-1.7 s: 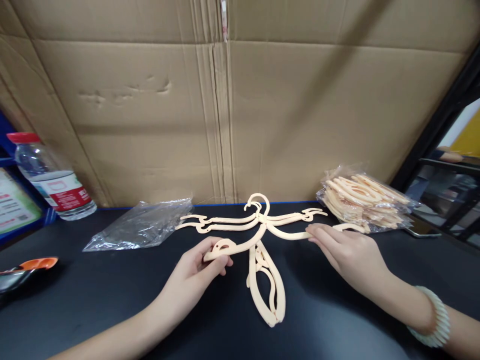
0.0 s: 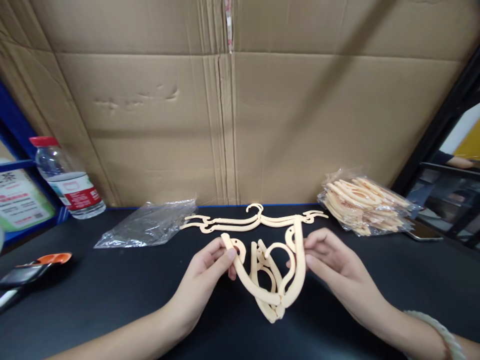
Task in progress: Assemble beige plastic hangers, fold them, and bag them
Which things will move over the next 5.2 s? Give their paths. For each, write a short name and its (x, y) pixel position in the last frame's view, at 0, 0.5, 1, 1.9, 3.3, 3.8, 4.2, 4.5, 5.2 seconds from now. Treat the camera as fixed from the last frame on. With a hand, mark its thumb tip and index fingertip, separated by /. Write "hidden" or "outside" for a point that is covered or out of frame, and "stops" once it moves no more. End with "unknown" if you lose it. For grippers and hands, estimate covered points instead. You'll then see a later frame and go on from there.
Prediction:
beige folding plastic hanger: (267, 280) (267, 280) (266, 282) (264, 284) (257, 266) (256, 265) (254, 269) stops
beige folding plastic hanger: (273, 274) (265, 281) (268, 283) (283, 275) (287, 266) stops
beige folding plastic hanger: (259, 222) (259, 222) (259, 222) (259, 222) (260, 221) (266, 225) (280, 198) (271, 209) (260, 223)
left hand: (239, 246)/(238, 260) (247, 259)/(248, 254) (257, 280)/(262, 252) (255, 284)/(266, 268) (243, 294)/(261, 284) (242, 291)/(259, 282) (230, 254)/(233, 243) (221, 245)/(215, 221) (233, 249)/(231, 239)
right hand: (305, 253)/(309, 251) (297, 298)/(270, 279) (305, 323)/(272, 277) (311, 286)/(282, 266) (312, 235)/(300, 218) (309, 232)/(307, 237) (322, 218)/(319, 217) (321, 225)/(315, 222) (324, 234)/(313, 230)

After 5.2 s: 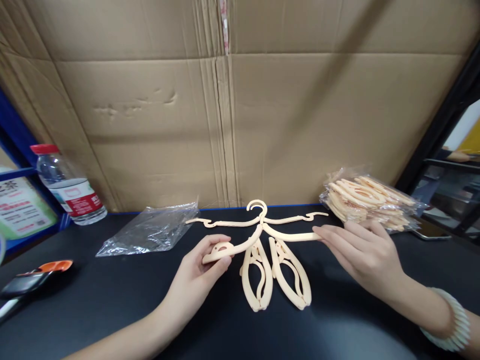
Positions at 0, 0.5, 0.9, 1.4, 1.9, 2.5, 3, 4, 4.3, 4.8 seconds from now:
beige folding plastic hanger: (261, 226) (263, 227) (267, 233) (278, 272) (269, 292) (280, 283) (282, 276) (298, 266) (325, 254) (317, 270)
left hand: (234, 253)/(232, 244) (235, 255)/(232, 245) (235, 257)/(234, 246) (238, 256)/(234, 244) (248, 263)/(243, 255) (254, 296)/(264, 279) (257, 309)/(270, 274) (252, 327)/(270, 278) (251, 309)/(270, 283) (253, 337)/(279, 319)
right hand: (328, 236)/(316, 232) (322, 237)/(311, 231) (319, 235)/(311, 224) (318, 240)/(312, 228) (309, 296)/(287, 284) (315, 305)/(287, 270) (318, 309)/(290, 265) (324, 294)/(294, 255) (320, 250)/(308, 243) (318, 276)/(301, 254)

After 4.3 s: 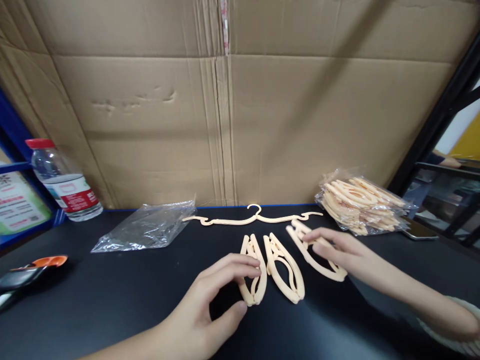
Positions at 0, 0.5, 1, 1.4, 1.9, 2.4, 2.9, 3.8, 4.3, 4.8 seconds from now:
beige folding plastic hanger: (253, 270) (248, 264) (241, 265) stops
beige folding plastic hanger: (317, 251) (309, 266) (297, 259) stops
beige folding plastic hanger: (256, 217) (256, 217) (256, 217) (257, 216) (266, 219) (283, 181) (262, 215) (261, 222) (268, 241) (265, 292)
left hand: (244, 302)/(263, 278) (246, 329)/(272, 313) (246, 318)/(268, 305) (245, 319)/(268, 308) (240, 294)/(255, 287) (222, 252)/(214, 231) (230, 260)/(226, 228) (235, 253)/(239, 246) (228, 254)/(227, 253) (238, 268)/(240, 273)
right hand: (312, 247)/(301, 240) (310, 273)/(295, 252) (311, 239)/(301, 231) (308, 237)/(298, 220) (308, 233)/(307, 236) (326, 216)/(325, 213) (324, 231)/(316, 227) (323, 232)/(308, 220) (321, 234)/(309, 228) (305, 257)/(307, 248)

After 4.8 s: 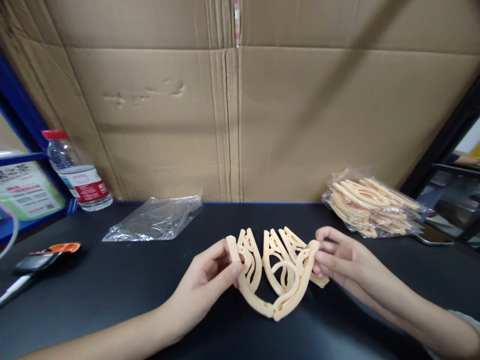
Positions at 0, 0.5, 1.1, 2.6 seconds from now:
beige folding plastic hanger: (275, 288) (272, 292) (277, 291) (316, 245)
left hand: (246, 263)/(247, 268) (260, 274)/(263, 273) (263, 278)/(267, 270) (259, 335)/(279, 296)
right hand: (315, 255)/(316, 247) (315, 330)/(284, 289) (318, 348)/(287, 302) (330, 306)/(307, 253)

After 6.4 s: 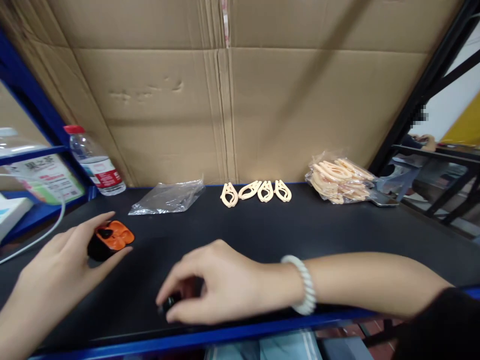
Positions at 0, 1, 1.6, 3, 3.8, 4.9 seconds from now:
empty clear plastic bag: (169, 197) (169, 197) (169, 197) (169, 197) (182, 197) (251, 227)
black and orange earbud case: (109, 240) (111, 259) (109, 258) hidden (114, 214) (114, 214)
left hand: (123, 244)/(109, 216) (125, 265)/(118, 229) (119, 260)/(113, 229) (148, 202)/(140, 193) (195, 195)/(196, 194) (247, 258)/(262, 261)
right hand: (173, 319)/(163, 312) (119, 246)/(114, 258) (104, 253)/(102, 261) (260, 223)/(246, 230) (287, 189)/(277, 190) (278, 243)/(269, 230)

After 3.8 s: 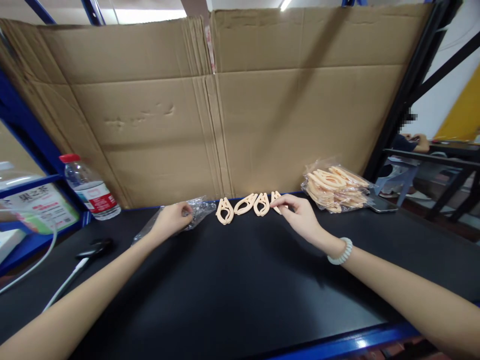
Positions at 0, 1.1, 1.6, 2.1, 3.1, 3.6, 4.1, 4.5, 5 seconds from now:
beige folding plastic hanger: (278, 202) (278, 202) (278, 202) (278, 202) (299, 210) (277, 266) (276, 250) (273, 236) (272, 234)
empty clear plastic bag: (179, 217) (248, 245) (258, 247) (259, 252) (260, 253) (258, 251) (257, 251) (257, 252) (260, 255)
left hand: (190, 215)/(191, 213) (242, 284)/(258, 287) (243, 243)/(245, 244) (248, 275)/(260, 261) (238, 271)/(259, 276) (240, 272)/(266, 262) (242, 273)/(268, 258) (242, 273)/(267, 261) (241, 272)/(268, 263)
right hand: (281, 206)/(271, 207) (274, 264)/(265, 251) (287, 273)/(282, 259) (278, 247)/(279, 247) (310, 204)/(304, 205) (310, 283)/(288, 278) (277, 285)/(275, 283) (277, 252)/(276, 259) (275, 203)/(270, 208)

